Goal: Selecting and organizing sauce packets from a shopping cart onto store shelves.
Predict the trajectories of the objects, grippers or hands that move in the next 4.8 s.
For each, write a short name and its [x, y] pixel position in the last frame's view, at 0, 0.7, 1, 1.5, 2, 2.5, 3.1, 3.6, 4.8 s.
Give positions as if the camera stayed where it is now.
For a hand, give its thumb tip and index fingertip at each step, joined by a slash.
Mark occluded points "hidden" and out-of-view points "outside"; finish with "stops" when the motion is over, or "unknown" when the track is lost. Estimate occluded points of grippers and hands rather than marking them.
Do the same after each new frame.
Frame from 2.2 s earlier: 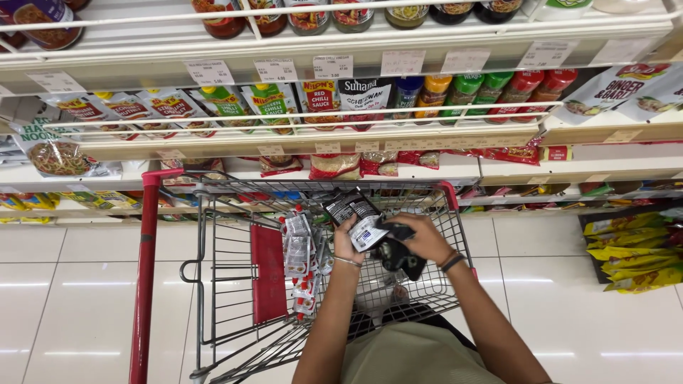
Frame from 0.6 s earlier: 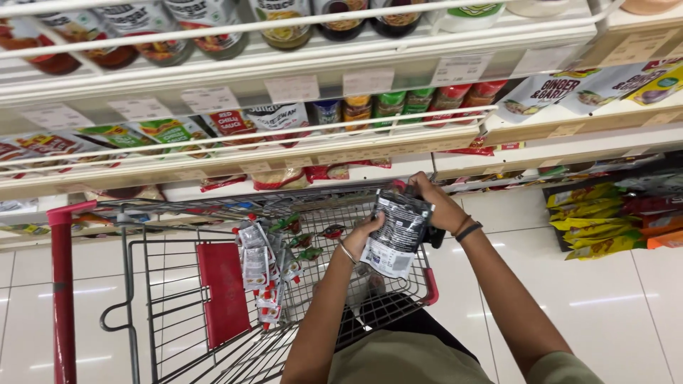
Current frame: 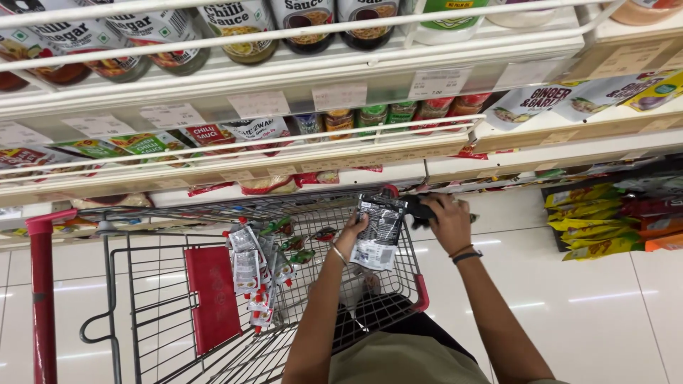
black and yellow cheesy melt pouch: [378, 231] [394, 243] [371, 243] [363, 246] [331, 222] [249, 210] hidden hidden hidden
dark patterned cloth: [425, 210] [423, 231] [402, 224] [399, 235] stops
left hand: [369, 215]/[370, 207] [383, 227]/[387, 227] [362, 229]/[363, 228] [343, 230]/[353, 228] [328, 258]/[314, 224] [243, 272]/[206, 212] unknown
right hand: [428, 217]/[422, 202] [416, 231]/[413, 224] [397, 238]/[390, 233] [362, 257]/[368, 225] [348, 234]/[347, 211] [297, 231]/[303, 198] unknown

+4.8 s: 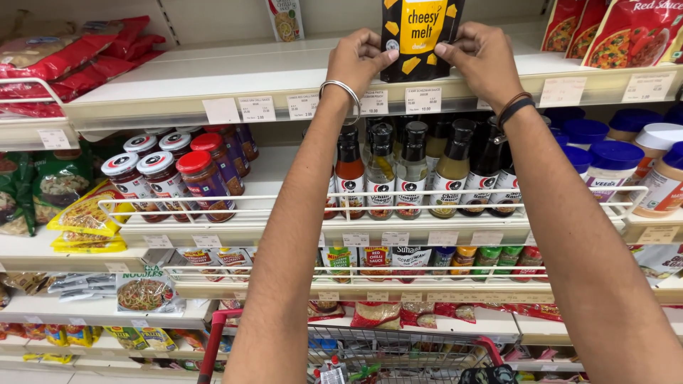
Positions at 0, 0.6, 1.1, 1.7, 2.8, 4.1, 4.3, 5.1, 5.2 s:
black and red cheesy melt pouch: outside outside outside outside [411, 373] [408, 371] [388, 347] [398, 370] [386, 352]
dark patterned cloth: [489, 377] [489, 377] [489, 377] [489, 377] [463, 378] [414, 345] [427, 354] [421, 375] [415, 360]
left hand: [397, 55]/[387, 50] [383, 115]/[380, 105] [351, 318]/[352, 315] outside [391, 363]/[405, 368] [383, 356]/[402, 352] [367, 353]/[393, 351] [374, 362]/[394, 353] [361, 355]/[387, 348]
right hand: [440, 48]/[440, 40] [455, 80]/[468, 64] [381, 315]/[381, 310] outside/[426, 378] [460, 359]/[463, 340] [400, 342]/[401, 327] [389, 363]/[390, 346] [395, 347]/[399, 334] [389, 366]/[390, 353]

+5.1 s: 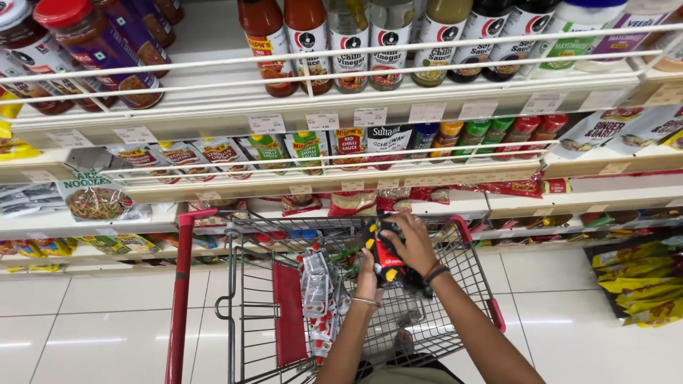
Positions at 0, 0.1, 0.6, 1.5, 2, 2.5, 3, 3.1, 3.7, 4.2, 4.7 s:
black and red cheesy melt pouch: [384, 254] [373, 240] [379, 244] [377, 252] [373, 249] [381, 251] [386, 254] [390, 265] [372, 252] [353, 239] [350, 232]
dark patterned cloth: [406, 256] [400, 244] [386, 286] [418, 257] [410, 256] [407, 240] [403, 277] [416, 259] [404, 257] [420, 276] [435, 266]
left hand: [361, 249]/[380, 240] [349, 244]/[373, 236] [364, 237]/[361, 221] [357, 237]/[381, 238] [349, 233]/[375, 233] [373, 246]/[370, 228] [384, 247]/[380, 232] [382, 247]/[388, 242] [342, 242]/[367, 233] [330, 233]/[351, 221] [355, 241]/[357, 221]
right hand: [383, 234]/[387, 223] [377, 252]/[378, 240] [407, 240]/[397, 232] [377, 241]/[373, 230] [371, 238]/[369, 229] [394, 224]/[393, 211] [388, 232]/[390, 221] [388, 222]/[392, 210] [381, 235]/[385, 222] [380, 263]/[384, 252] [396, 258]/[389, 247]

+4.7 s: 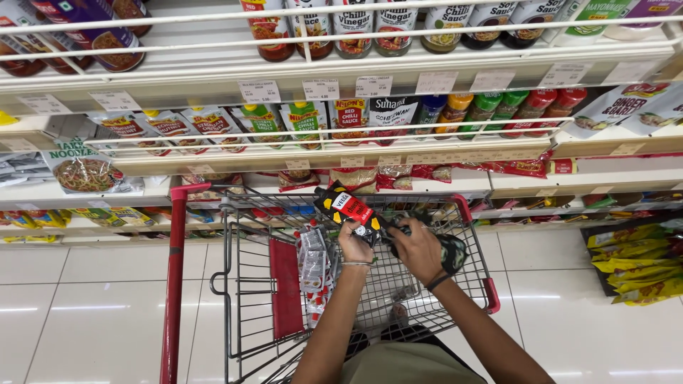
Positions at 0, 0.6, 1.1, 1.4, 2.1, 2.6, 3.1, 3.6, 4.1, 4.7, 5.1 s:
black and red cheesy melt pouch: [352, 212] [413, 233] [449, 242] [442, 235] [405, 178] outside outside outside outside outside outside
dark patterned cloth: [438, 247] [467, 243] [471, 245] [459, 241] stops
left hand: [358, 222]/[360, 202] [406, 241]/[414, 238] [449, 247]/[449, 235] [432, 239]/[440, 237] [404, 228]/[386, 191] [330, 5]/outside outside outside outside outside outside
right hand: [399, 240]/[393, 229] [461, 228]/[475, 212] [474, 239]/[472, 228] [463, 238]/[464, 226] [411, 211]/[427, 179] outside outside outside outside outside outside

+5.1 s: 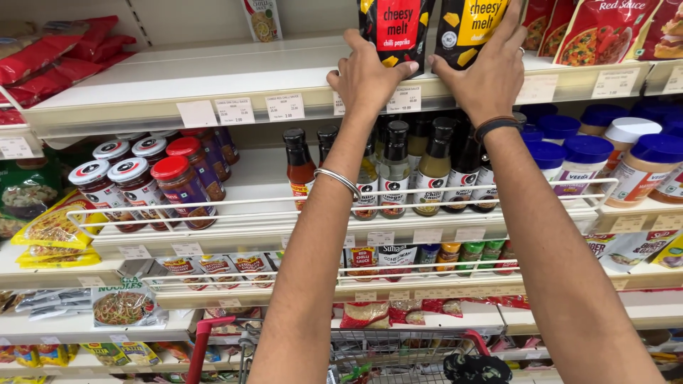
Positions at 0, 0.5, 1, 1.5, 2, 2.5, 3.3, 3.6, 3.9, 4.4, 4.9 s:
green Knorr sauce pouch: outside outside outside outside outside outside [395, 359] [375, 362] [385, 383] [384, 378] [382, 358]
dark patterned cloth: [478, 369] [478, 369] [478, 369] [478, 369] [478, 369] [478, 369] [465, 367] [403, 340] [393, 352] [393, 372] outside
left hand: [417, 70]/[363, 40] [414, 70]/[359, 39] [368, 198]/[352, 186] outside outside [398, 375]/outside [369, 356]/[396, 351] [354, 350]/[386, 349] [355, 355]/[387, 353] [359, 350]/[385, 348] [363, 344]/[353, 332]
right hand: [443, 65]/[522, 2] [438, 67]/[517, 4] [399, 193]/[411, 185] outside/[394, 383] outside [436, 354]/[432, 350] outside/[394, 371] [392, 381]/[384, 369] [387, 370]/[376, 357] [383, 361]/[377, 343] [406, 351]/[400, 343]

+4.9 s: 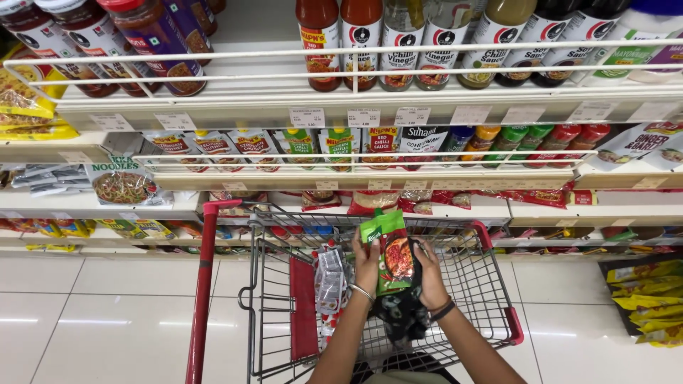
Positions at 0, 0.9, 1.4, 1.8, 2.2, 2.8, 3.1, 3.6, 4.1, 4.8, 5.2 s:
green Knorr sauce pouch: [388, 252] [379, 265] [357, 251] [361, 239] [367, 238] [392, 238] [398, 246] [405, 254] [392, 251] [374, 254] [367, 257]
dark patterned cloth: [403, 307] [392, 293] [390, 295] [398, 270] [403, 277] [424, 292] [415, 261] [414, 290] [410, 263] [413, 256] [396, 252]
left hand: [371, 239]/[359, 227] [356, 246]/[384, 242] [341, 240]/[360, 231] [358, 239]/[367, 234] [372, 234]/[366, 226] [391, 257]/[382, 237] [397, 262]/[385, 247] [391, 274]/[396, 250] [384, 273]/[382, 249] [376, 249]/[378, 248] [355, 242]/[374, 243]
right hand: [414, 247]/[409, 239] [381, 250]/[377, 240] [387, 278]/[385, 261] [382, 280]/[378, 265] [396, 258]/[393, 243] [411, 249]/[405, 233] [420, 238]/[414, 220] [401, 240]/[403, 233] [443, 225]/[433, 225] [421, 235]/[422, 223] [385, 284]/[375, 269]

